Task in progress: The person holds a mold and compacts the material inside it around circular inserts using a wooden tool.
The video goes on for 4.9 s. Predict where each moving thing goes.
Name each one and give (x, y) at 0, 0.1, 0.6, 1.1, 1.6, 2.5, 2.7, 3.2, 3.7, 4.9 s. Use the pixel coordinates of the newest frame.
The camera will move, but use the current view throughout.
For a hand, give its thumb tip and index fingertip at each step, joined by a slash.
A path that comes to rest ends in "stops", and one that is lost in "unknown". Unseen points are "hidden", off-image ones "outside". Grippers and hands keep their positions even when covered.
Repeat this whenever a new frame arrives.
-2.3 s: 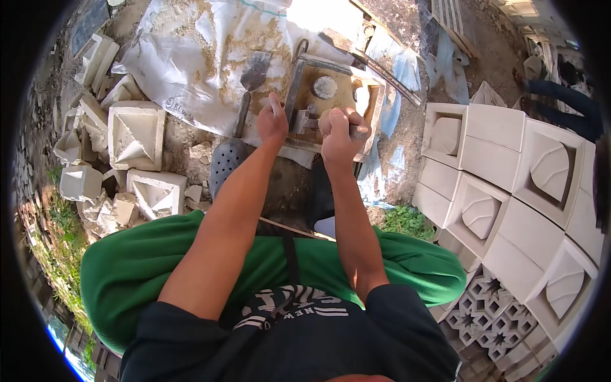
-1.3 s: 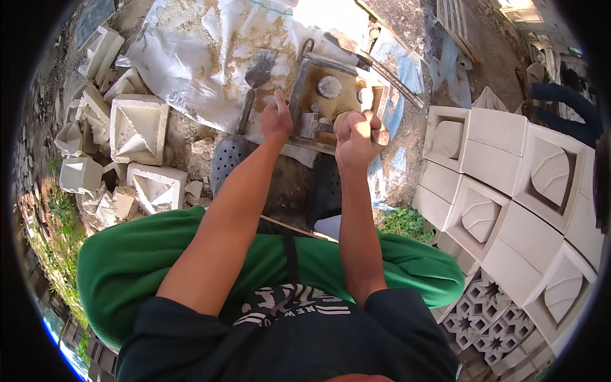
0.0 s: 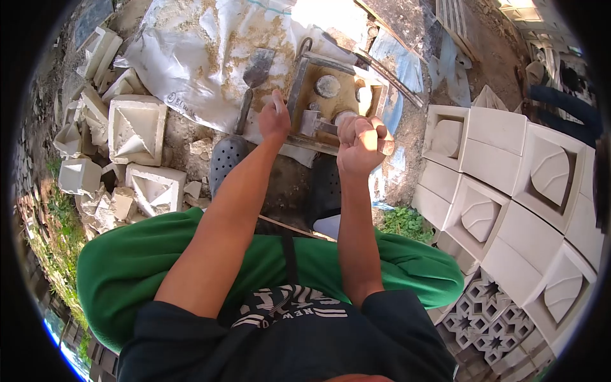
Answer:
flat-headed tamping tool: (331, 129) (322, 127) (329, 128) (314, 124) (315, 127) (306, 124) (317, 126) (314, 124) (311, 124) (313, 129)
right hand: (354, 118)/(361, 142) (346, 119)/(354, 142) (350, 118)/(360, 141) (325, 120)/(332, 133) (327, 121)/(337, 136) (331, 117)/(340, 138) (332, 118)/(341, 139) (328, 117)/(335, 137) (328, 116)/(335, 134) (353, 100)/(341, 124)

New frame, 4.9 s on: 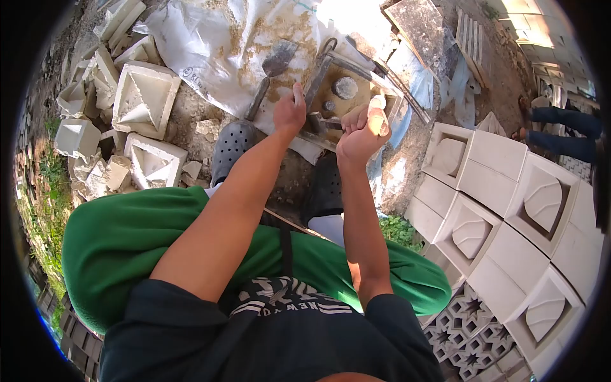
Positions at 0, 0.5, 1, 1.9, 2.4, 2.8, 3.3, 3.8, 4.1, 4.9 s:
right hand: (379, 103)/(364, 124) (359, 115)/(359, 140) (350, 116)/(349, 135) (349, 121)/(346, 139) (356, 119)/(354, 138) (356, 112)/(355, 133) (356, 113)/(360, 136) (357, 108)/(358, 129) (359, 106)/(359, 128) (366, 102)/(357, 117)

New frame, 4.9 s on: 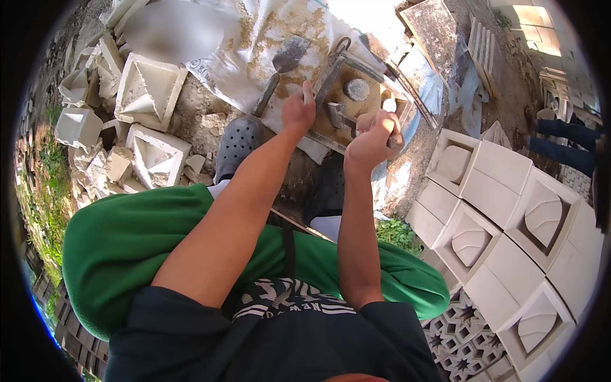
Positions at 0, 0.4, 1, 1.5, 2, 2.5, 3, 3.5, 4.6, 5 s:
flat-headed tamping tool: (352, 123) (356, 124) (353, 103) (355, 108) (351, 121) (354, 122) (350, 128) (347, 130) (344, 131) (342, 135)
right hand: (382, 109)/(372, 125) (386, 104)/(371, 121) (403, 90)/(384, 112) (395, 94)/(379, 117) (376, 103)/(367, 124) (379, 106)/(375, 130) (374, 124)/(372, 148) (362, 124)/(361, 140) stops

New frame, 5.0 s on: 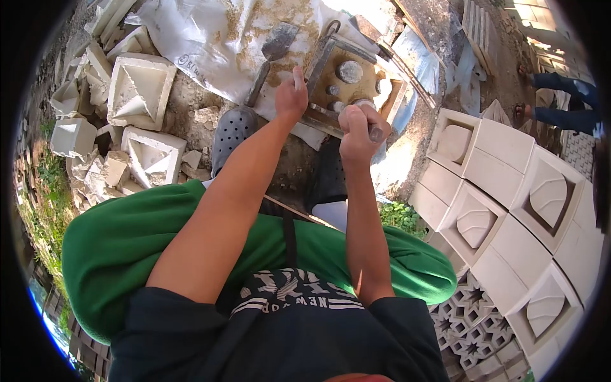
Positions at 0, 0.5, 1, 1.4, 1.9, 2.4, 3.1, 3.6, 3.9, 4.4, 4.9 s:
flat-headed tamping tool: (335, 117) (333, 118) (336, 114) (348, 116) (350, 119) (338, 129) (331, 129) (325, 134) (325, 136) (347, 127) (341, 103)
right hand: (354, 104)/(351, 122) (362, 109)/(361, 132) (355, 104)/(355, 125) (360, 104)/(360, 123) (359, 110)/(357, 130) (338, 145)/(351, 159) (319, 157)/(333, 169) (304, 166)/(320, 176) (307, 171)/(322, 181) (364, 134)/(364, 155) (366, 93)/(365, 120)

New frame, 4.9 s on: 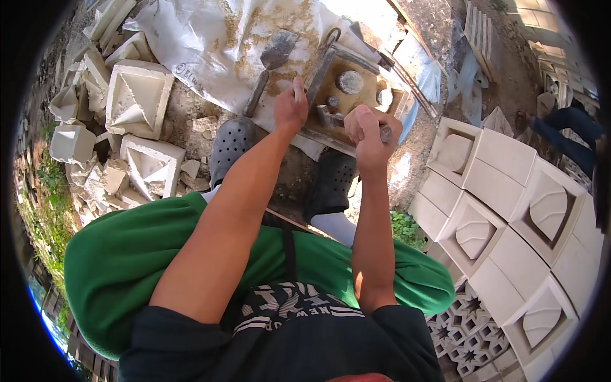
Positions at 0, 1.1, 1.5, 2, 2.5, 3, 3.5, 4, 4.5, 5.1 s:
flat-headed tamping tool: (340, 120) (350, 122) (347, 122) (352, 131) (340, 128) (336, 127) (338, 132) (346, 131) (342, 129) (331, 136)
right hand: (365, 111)/(364, 138) (371, 117)/(362, 139) (358, 107)/(355, 128) (360, 109)/(358, 129) (349, 113)/(355, 134) (349, 124)/(354, 140) (364, 116)/(359, 139) (371, 114)/(368, 139) (364, 116)/(358, 135) (347, 126)/(346, 145)

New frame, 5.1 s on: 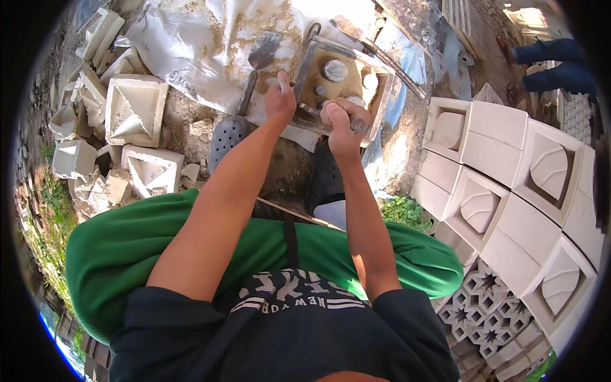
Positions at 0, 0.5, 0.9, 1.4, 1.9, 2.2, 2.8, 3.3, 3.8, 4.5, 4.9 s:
flat-headed tamping tool: (318, 115) (347, 113) (337, 115) (328, 114) (335, 118) (333, 115) (320, 114) (338, 112) (331, 111) (330, 104) (324, 108)
right hand: (332, 103)/(333, 122) (371, 91)/(362, 113) (354, 100)/(353, 122) (347, 97)/(344, 115) (365, 102)/(361, 128) (364, 95)/(365, 122) (342, 91)/(345, 113) (367, 88)/(366, 113) (362, 88)/(358, 110) (364, 86)/(358, 109) (355, 93)/(355, 117)

